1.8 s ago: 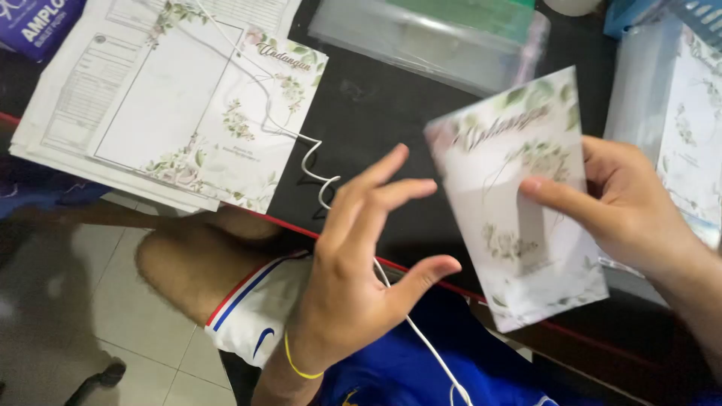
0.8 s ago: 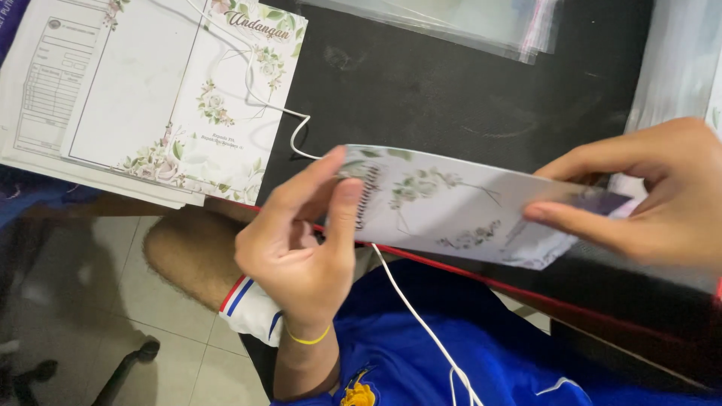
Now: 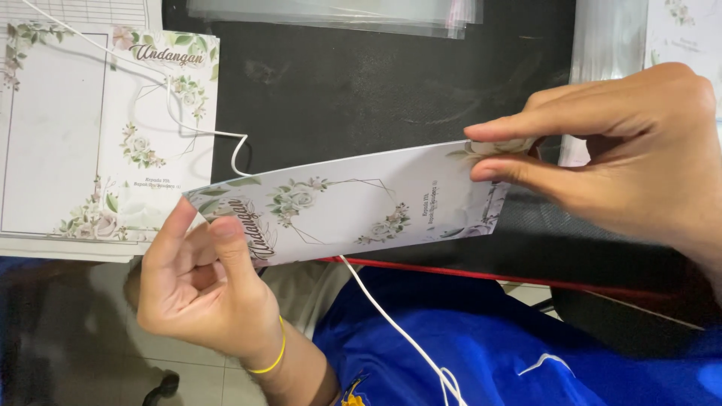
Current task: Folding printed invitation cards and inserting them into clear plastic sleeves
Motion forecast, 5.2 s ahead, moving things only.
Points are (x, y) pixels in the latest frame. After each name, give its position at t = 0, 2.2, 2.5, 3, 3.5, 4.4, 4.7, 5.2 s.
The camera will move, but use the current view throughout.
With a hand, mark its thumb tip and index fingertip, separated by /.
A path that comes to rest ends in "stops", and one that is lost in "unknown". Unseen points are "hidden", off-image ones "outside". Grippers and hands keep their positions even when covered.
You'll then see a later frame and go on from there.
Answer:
folded floral invitation card: (350, 203) (418, 175) (406, 160) (412, 142) (403, 131) (408, 124) (406, 119) (409, 127)
left hand: (225, 214)/(187, 207) (254, 216)/(208, 190) (287, 175)/(278, 140) (312, 151)/(327, 115) (300, 156)/(322, 94) (347, 148)/(330, 103) (354, 148)/(334, 104) (363, 164)/(344, 124)
right hand: (468, 173)/(474, 129) (566, 104)/(566, 72) (544, 96)/(535, 66) (471, 89)/(472, 70) (474, 86)/(460, 75) (483, 118)/(467, 69) (467, 143)/(469, 77) (453, 188)/(464, 79)

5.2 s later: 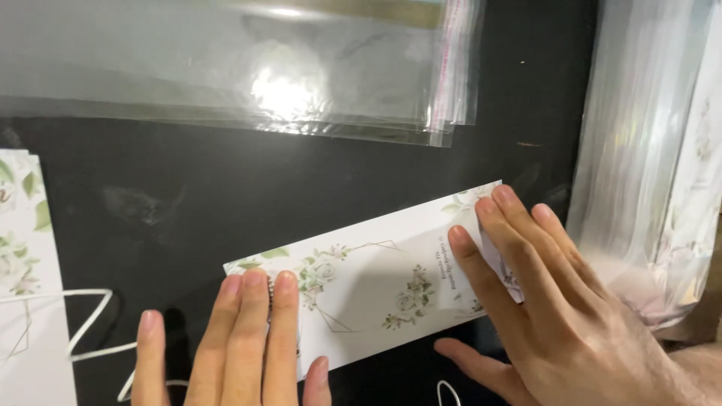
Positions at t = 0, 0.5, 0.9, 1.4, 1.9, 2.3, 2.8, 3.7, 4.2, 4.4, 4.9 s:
left hand: (318, 358)/(283, 274) (318, 355)/(281, 278) (307, 345)/(285, 274) (357, 321)/(285, 328) (359, 331)/(295, 325) (363, 347)/(265, 322) (360, 345)/(262, 327) (393, 324)/(274, 318) (389, 336)/(265, 315) (383, 349)/(253, 314) (369, 329)/(277, 324)
right hand: (435, 350)/(456, 231) (433, 327)/(458, 223) (442, 351)/(451, 230) (403, 322)/(509, 267) (394, 305)/(518, 265) (422, 322)/(530, 263) (465, 312)/(493, 231) (509, 279)/(470, 224) (407, 309)/(540, 266) (409, 315)/(538, 262) (422, 317)/(543, 273)

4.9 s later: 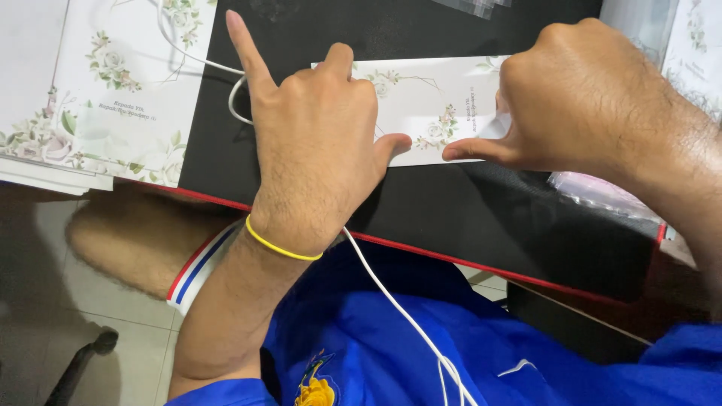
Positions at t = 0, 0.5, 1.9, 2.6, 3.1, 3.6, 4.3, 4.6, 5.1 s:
folded floral invitation card: (423, 111) (427, 112) (407, 124) (409, 126) (421, 119) (425, 113) (422, 122) (428, 122) (428, 120)
left hand: (412, 143)/(349, 120) (399, 136)/(340, 121) (334, 167)/(339, 113) (333, 170)/(343, 112) (333, 168)/(344, 107) (330, 167)/(342, 110) (402, 169)/(361, 125) (401, 173)/(354, 129) (408, 172)/(354, 124)

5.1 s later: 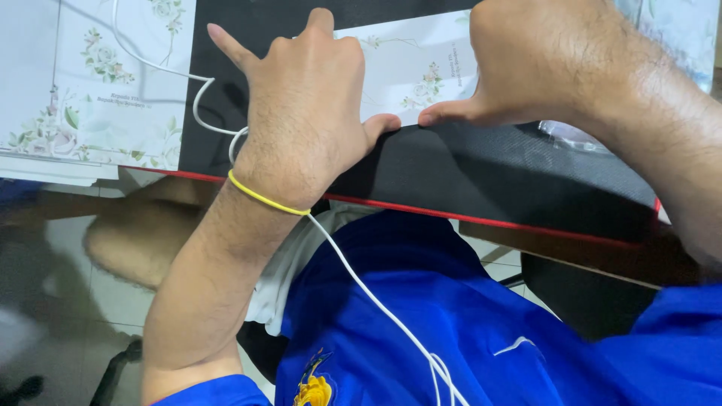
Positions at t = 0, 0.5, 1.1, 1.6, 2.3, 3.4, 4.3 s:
folded floral invitation card: (412, 71) (408, 75) (403, 77) (407, 73) (400, 57) (515, 78) outside
left hand: (398, 127)/(338, 83) (388, 133)/(329, 79) (344, 139)/(321, 89) (321, 146)/(330, 78) (365, 107)/(393, 105) (479, 173)/(501, 150) outside
right hand: (431, 120)/(525, 69) (487, 118)/(505, 69) (515, 108)/(492, 70) (544, 90)/(491, 57) (602, 22)/(553, 74) (613, 112)/(587, 89) (719, 54)/(721, 11)

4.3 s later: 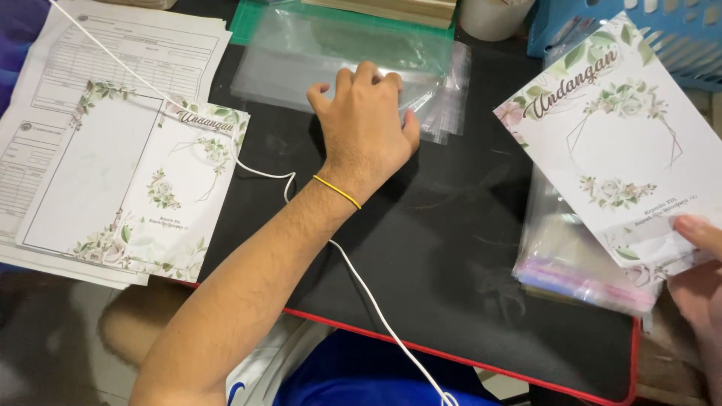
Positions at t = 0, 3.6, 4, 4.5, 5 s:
folded floral invitation card: (615, 152) (528, 166) (429, 173) (406, 168) (412, 161)
clear plastic sleeve: (344, 77) (260, 174) (226, 185) (232, 183) (222, 180)
left hand: (408, 113)/(395, 99) (248, 208)/(238, 185) (265, 209)/(244, 189) (262, 230)/(250, 195) (269, 237)/(252, 203)
right hand: (676, 222)/(674, 185) (603, 97)/(563, 99) (537, 130)/(475, 127) (492, 132)/(446, 119) (504, 155)/(425, 129)

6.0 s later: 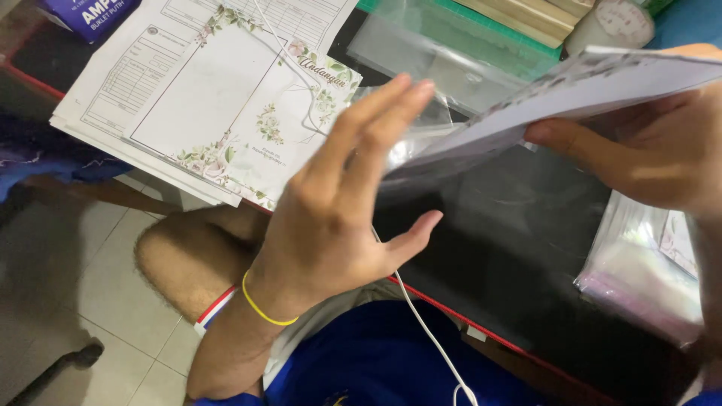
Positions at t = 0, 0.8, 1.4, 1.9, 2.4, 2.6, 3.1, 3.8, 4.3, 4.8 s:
folded floral invitation card: (553, 113) (513, 132) (535, 174) (539, 175) (549, 190) (565, 270) (666, 177) outside outside (705, 208)
clear plastic sleeve: (423, 141) (507, 137) (566, 137) (572, 145) (616, 186) (642, 320) (627, 229) outside (710, 224) (681, 223)
left hand: (441, 198)/(422, 95) (521, 65)/(552, 62) (707, 16)/outside (672, 10)/(695, 18) (646, 170)/(664, 198) outside outside (669, 273)/outside (667, 222)/(707, 217) (700, 285)/(704, 243)
right hand: (531, 126)/(532, 114) (647, 145)/(676, 26) outside outside (616, 201)/(500, 268) (537, 224)/(478, 253) (721, 209)/(684, 143) outside outside outside

